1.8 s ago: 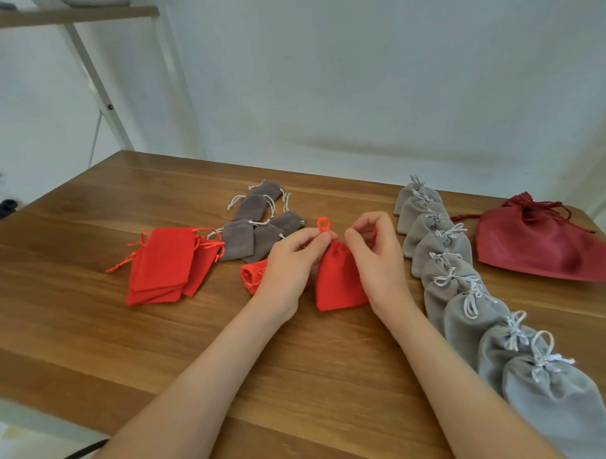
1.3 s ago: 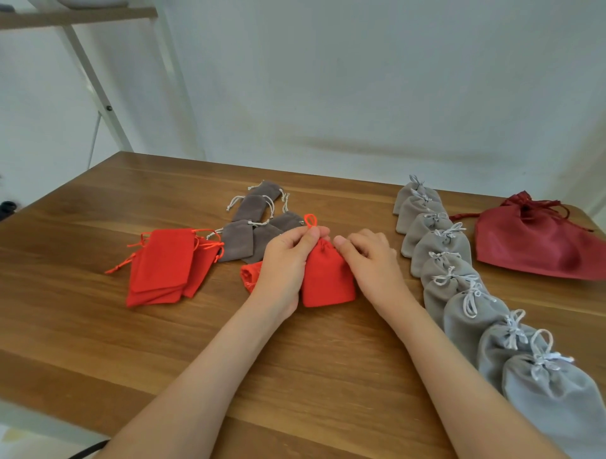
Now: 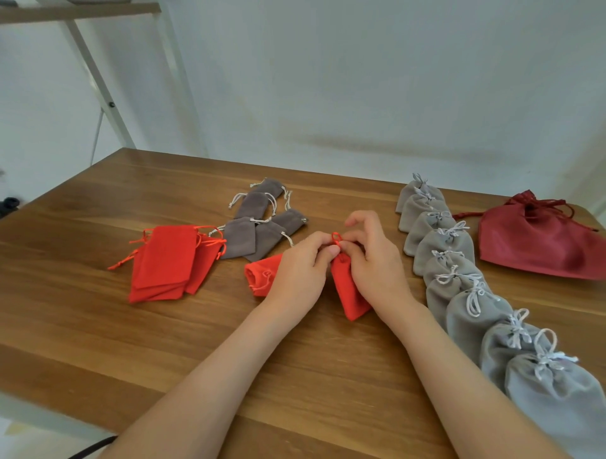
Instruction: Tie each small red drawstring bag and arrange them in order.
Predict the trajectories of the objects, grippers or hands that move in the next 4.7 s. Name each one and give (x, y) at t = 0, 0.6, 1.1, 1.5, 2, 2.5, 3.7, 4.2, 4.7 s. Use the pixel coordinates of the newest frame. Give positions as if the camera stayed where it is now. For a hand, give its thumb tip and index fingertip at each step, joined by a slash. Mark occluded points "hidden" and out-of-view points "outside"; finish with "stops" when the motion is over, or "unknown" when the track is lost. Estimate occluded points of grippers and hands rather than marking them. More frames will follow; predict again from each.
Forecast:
small red drawstring bag: (348, 284) (342, 286) (338, 281) (346, 284) (338, 281) (329, 283) (345, 298) (338, 298) (330, 284)
left hand: (335, 244)/(343, 244) (325, 231)/(332, 243) (327, 227)/(338, 232) (336, 238)/(343, 242) (331, 233)/(338, 233) (330, 229)/(340, 228) (331, 259)/(328, 258) (322, 255)/(323, 254) (321, 237)/(322, 240)
right hand: (344, 239)/(343, 225) (336, 239)/(333, 227) (339, 233)/(334, 230) (346, 237)/(340, 238) (341, 237)/(340, 232) (333, 240)/(329, 254) (328, 250)/(328, 264) (326, 251)/(327, 266) (333, 237)/(317, 237)

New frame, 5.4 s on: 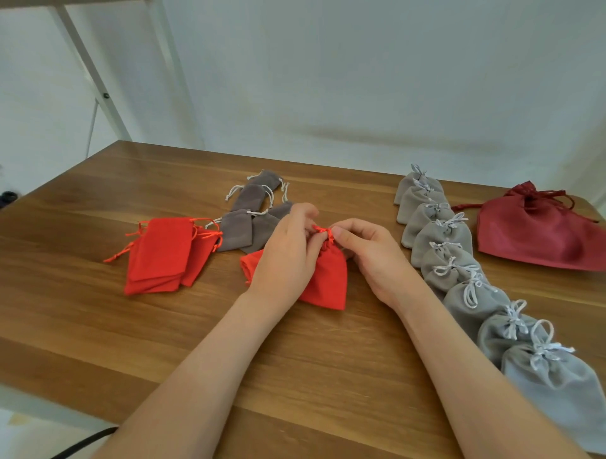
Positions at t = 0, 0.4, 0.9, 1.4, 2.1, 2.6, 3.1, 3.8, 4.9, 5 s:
small red drawstring bag: (328, 276) (325, 274) (326, 252) (359, 207) (358, 214) stops
small red drawstring bag: (253, 266) (253, 266) (253, 266) (253, 266) (288, 269) (289, 263) (312, 253) (346, 272) (319, 283) (318, 300)
left hand: (321, 231)/(318, 214) (319, 224)/(316, 229) (305, 217)/(303, 225) (333, 205)/(323, 180) (271, 244)/(281, 221) (261, 214)/(277, 221) (288, 205)/(288, 245) (312, 226)/(292, 266) (316, 245)/(309, 267) (317, 245)/(311, 268)
right hand: (330, 231)/(323, 235) (331, 226)/(324, 234) (327, 232)/(337, 216) (377, 202)/(375, 195) (285, 248)/(281, 223) (308, 250)/(300, 250) (337, 226)/(332, 235) (354, 227)/(345, 224) (315, 250)/(310, 230) (315, 258)/(306, 251)

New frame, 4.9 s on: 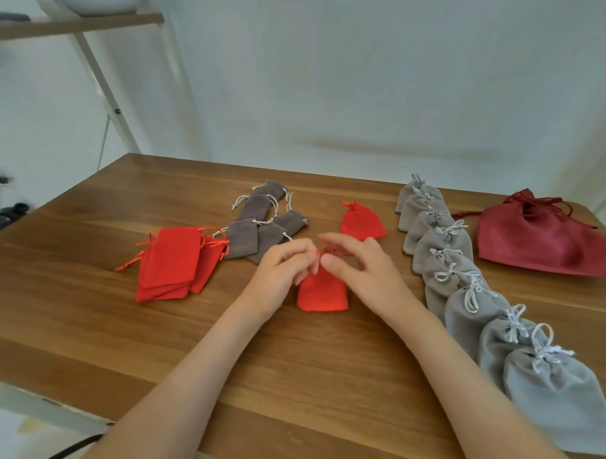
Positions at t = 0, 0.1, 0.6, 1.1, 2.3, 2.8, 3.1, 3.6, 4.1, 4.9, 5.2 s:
small red drawstring bag: (323, 289) (323, 305) (314, 318) (320, 294) (323, 293) (317, 283) (304, 270) (315, 299) (321, 303) (320, 300) (317, 297)
left hand: (320, 252)/(314, 274) (320, 253)/(315, 274) (313, 237)/(313, 234) (318, 242)/(330, 247) (325, 244)/(339, 236) (321, 244)/(330, 247) (292, 220)/(302, 223) (323, 246)/(325, 246) (326, 256)/(341, 262) (319, 245)/(330, 268) (318, 247)/(328, 261)
right hand: (319, 257)/(314, 238) (319, 265)/(310, 258) (316, 271)/(320, 276) (321, 251)/(312, 237) (316, 258)/(305, 222) (350, 235)/(358, 244) (338, 245)/(330, 258) (333, 243)/(332, 257) (335, 262)/(325, 248) (329, 256)/(327, 257) (327, 252)/(333, 244)

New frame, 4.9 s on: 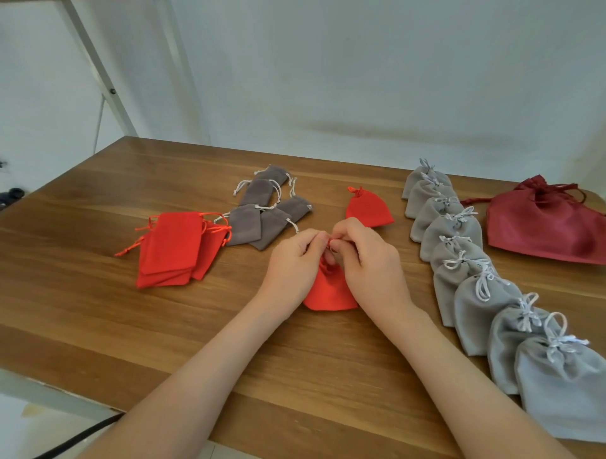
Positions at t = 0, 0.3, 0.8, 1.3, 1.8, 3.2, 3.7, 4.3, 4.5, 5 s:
small red drawstring bag: (329, 287) (327, 283) (322, 280) (323, 276) (339, 286) (331, 281) (328, 257) (349, 237) (373, 226) (369, 222)
left hand: (324, 232)/(336, 254) (324, 234)/(334, 248) (324, 227)/(323, 253) (330, 226)/(338, 229) (331, 249)/(337, 249) (337, 239)/(329, 240) (310, 230)/(308, 230) (325, 206)/(322, 214) (354, 195)/(347, 201) (344, 213)/(346, 195)
right hand: (336, 242)/(333, 244) (333, 238)/(339, 230) (323, 244)/(323, 252) (332, 237)/(326, 243) (334, 240)/(334, 254) (338, 238)/(334, 245) (350, 232)/(351, 238) (353, 236)/(370, 212) (393, 228)/(386, 218) (372, 233)/(372, 209)

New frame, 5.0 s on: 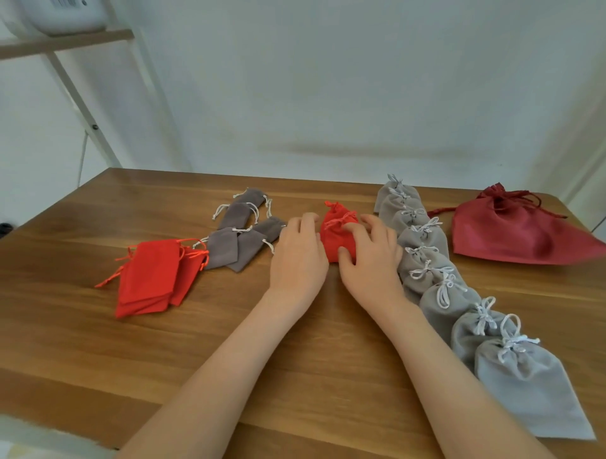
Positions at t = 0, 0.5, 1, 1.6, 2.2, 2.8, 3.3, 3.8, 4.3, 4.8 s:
small red drawstring bag: (150, 271) (135, 268) (134, 267) (310, 287) (304, 289) (312, 284) (303, 293) (310, 292) (322, 304) (311, 312)
left hand: (315, 231)/(317, 214) (196, 298)/(181, 274) (157, 276)/(151, 265) (283, 230)/(296, 209) (270, 229)/(292, 244) (271, 232)/(293, 243) (260, 225)/(278, 254) (292, 256)/(301, 238) (313, 253)/(312, 242) (293, 253)/(300, 251)
right hand: (343, 248)/(342, 225) (245, 277)/(248, 241) (220, 286)/(221, 262) (318, 252)/(311, 244) (333, 241)/(323, 244) (326, 243)/(315, 259) (345, 243)/(347, 261) (330, 251)/(318, 222) (313, 260)/(309, 264) (316, 274)/(314, 280)

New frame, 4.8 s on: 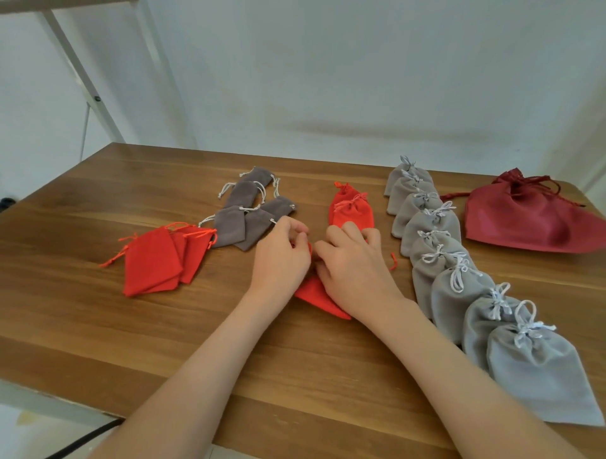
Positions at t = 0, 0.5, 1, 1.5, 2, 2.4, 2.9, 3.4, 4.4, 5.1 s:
small red drawstring bag: (319, 292) (331, 283) (336, 286) (332, 288) (324, 268) (322, 282) (322, 279) (325, 285) (322, 283) (324, 279)
left hand: (301, 233)/(308, 231) (320, 233)/(323, 238) (345, 236)/(345, 246) (333, 243)/(327, 262) (319, 220)/(337, 226) (325, 229)/(317, 216) (320, 232)/(333, 233) (334, 238)/(336, 244) (325, 227)/(329, 249) (328, 226)/(336, 231)
right hand: (324, 255)/(322, 261) (331, 231)/(327, 230) (325, 228)/(324, 227) (326, 233)/(320, 234) (329, 238)/(331, 254) (351, 222)/(363, 252) (338, 236)/(321, 236) (332, 245)/(327, 229) (333, 236)/(330, 232) (329, 239)/(326, 245)

